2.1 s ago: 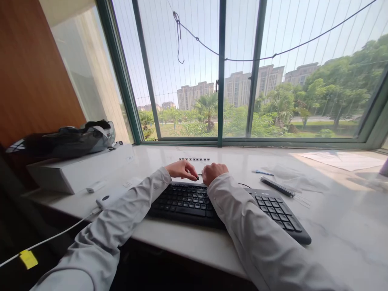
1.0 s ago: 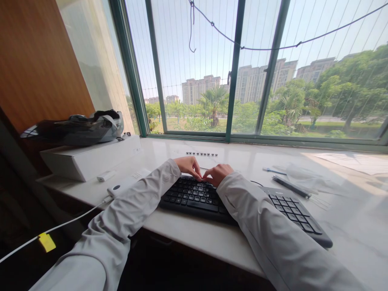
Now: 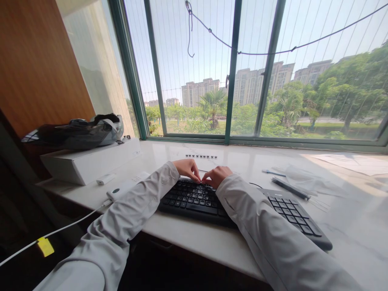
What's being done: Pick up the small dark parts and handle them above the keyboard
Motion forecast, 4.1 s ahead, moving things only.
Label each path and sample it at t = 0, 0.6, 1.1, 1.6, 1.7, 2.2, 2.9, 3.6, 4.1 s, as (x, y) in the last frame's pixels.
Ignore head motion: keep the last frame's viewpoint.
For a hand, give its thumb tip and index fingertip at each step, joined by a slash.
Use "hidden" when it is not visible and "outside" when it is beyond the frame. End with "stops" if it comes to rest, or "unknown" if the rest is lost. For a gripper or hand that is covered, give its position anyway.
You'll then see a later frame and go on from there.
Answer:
left hand: (200, 183)/(200, 181) (200, 183)/(200, 181) (200, 183)/(199, 181) (200, 182)/(200, 181) (199, 182)/(199, 181) (199, 183)/(200, 182) (199, 184)/(198, 182) (200, 187)/(195, 178) (190, 167)/(186, 164)

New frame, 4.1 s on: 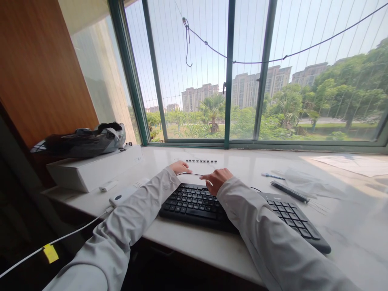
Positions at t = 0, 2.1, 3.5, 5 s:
small black keycap: (187, 161) (205, 162) (206, 180) (204, 188)
left hand: (191, 172)/(187, 169) (209, 164)/(209, 163) (207, 183)/(206, 180) (203, 190)/(204, 188)
right hand: (207, 182)/(202, 180) (214, 176)/(212, 174) (206, 181)/(208, 179) (208, 188)/(207, 187)

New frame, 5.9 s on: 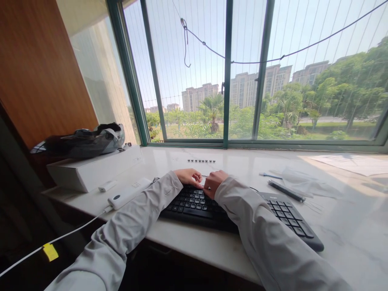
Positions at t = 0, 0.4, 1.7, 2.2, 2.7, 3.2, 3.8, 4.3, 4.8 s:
small black keycap: (189, 161) (189, 161) (190, 160) (189, 159) (188, 160) (188, 156) (202, 173) (202, 175) (205, 187)
left hand: (200, 190)/(198, 184) (193, 171)/(190, 169) (188, 160)/(189, 158) (187, 160)/(187, 159) (188, 160)/(187, 161) (187, 157)/(187, 158) (202, 174)/(204, 165) (205, 179)/(205, 171) (205, 187)/(206, 185)

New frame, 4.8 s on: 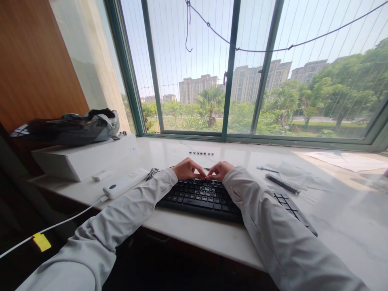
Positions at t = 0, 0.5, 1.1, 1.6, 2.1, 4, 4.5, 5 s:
small black keycap: (190, 153) (190, 153) (190, 153) (190, 153) (190, 153) (194, 145) (214, 158) (212, 165)
left hand: (205, 179)/(206, 177) (205, 180)/(206, 178) (201, 181)/(206, 180) (202, 177)/(205, 179) (185, 160)/(183, 162) (194, 147)/(193, 148) (215, 162)/(214, 159) (213, 170)/(212, 165)
right hand: (207, 179)/(208, 177) (208, 180)/(208, 177) (208, 181)/(208, 178) (210, 180)/(211, 181) (215, 166)/(217, 169) (220, 176)/(223, 172) (223, 172)/(225, 175) (219, 172)/(220, 170)

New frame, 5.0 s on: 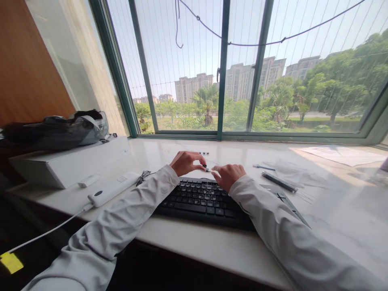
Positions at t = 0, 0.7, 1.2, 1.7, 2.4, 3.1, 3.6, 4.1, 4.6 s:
small black keycap: (205, 166) (206, 170) (205, 181) (205, 182) (205, 182) (205, 182) (204, 182) hidden hidden
left hand: (207, 171)/(205, 166) (209, 177)/(206, 171) (204, 181)/(206, 178) (204, 182)/(205, 179) (203, 183)/(206, 179) (203, 182)/(205, 180) (201, 182)/(204, 182) (204, 184)/(197, 185) (206, 185)/(197, 186)
right hand: (213, 173)/(214, 171) (209, 173)/(210, 169) (207, 180)/(207, 178) (208, 181)/(208, 180) (207, 182)/(207, 180) (207, 181)/(208, 180) (208, 182)/(208, 180) (209, 186)/(212, 187) (208, 186)/(215, 187)

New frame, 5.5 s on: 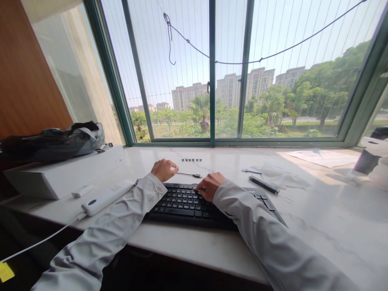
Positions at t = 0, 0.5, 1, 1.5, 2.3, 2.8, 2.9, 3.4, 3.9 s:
small black keycap: (182, 160) (182, 160) (184, 159) (190, 156) (199, 180) (201, 186) stops
left hand: (178, 167)/(176, 169) (176, 162)/(174, 166) (183, 160)/(183, 160) (194, 158)/(194, 156) (199, 187)/(201, 184) (199, 187)/(200, 185) (198, 187)/(200, 185) (198, 186)/(200, 184) (195, 187)/(200, 187)
right hand: (200, 188)/(195, 186) (204, 184)/(202, 183) (206, 183)/(204, 181) (209, 180)/(207, 179) (205, 182)/(201, 179) (202, 185)/(202, 184) stops

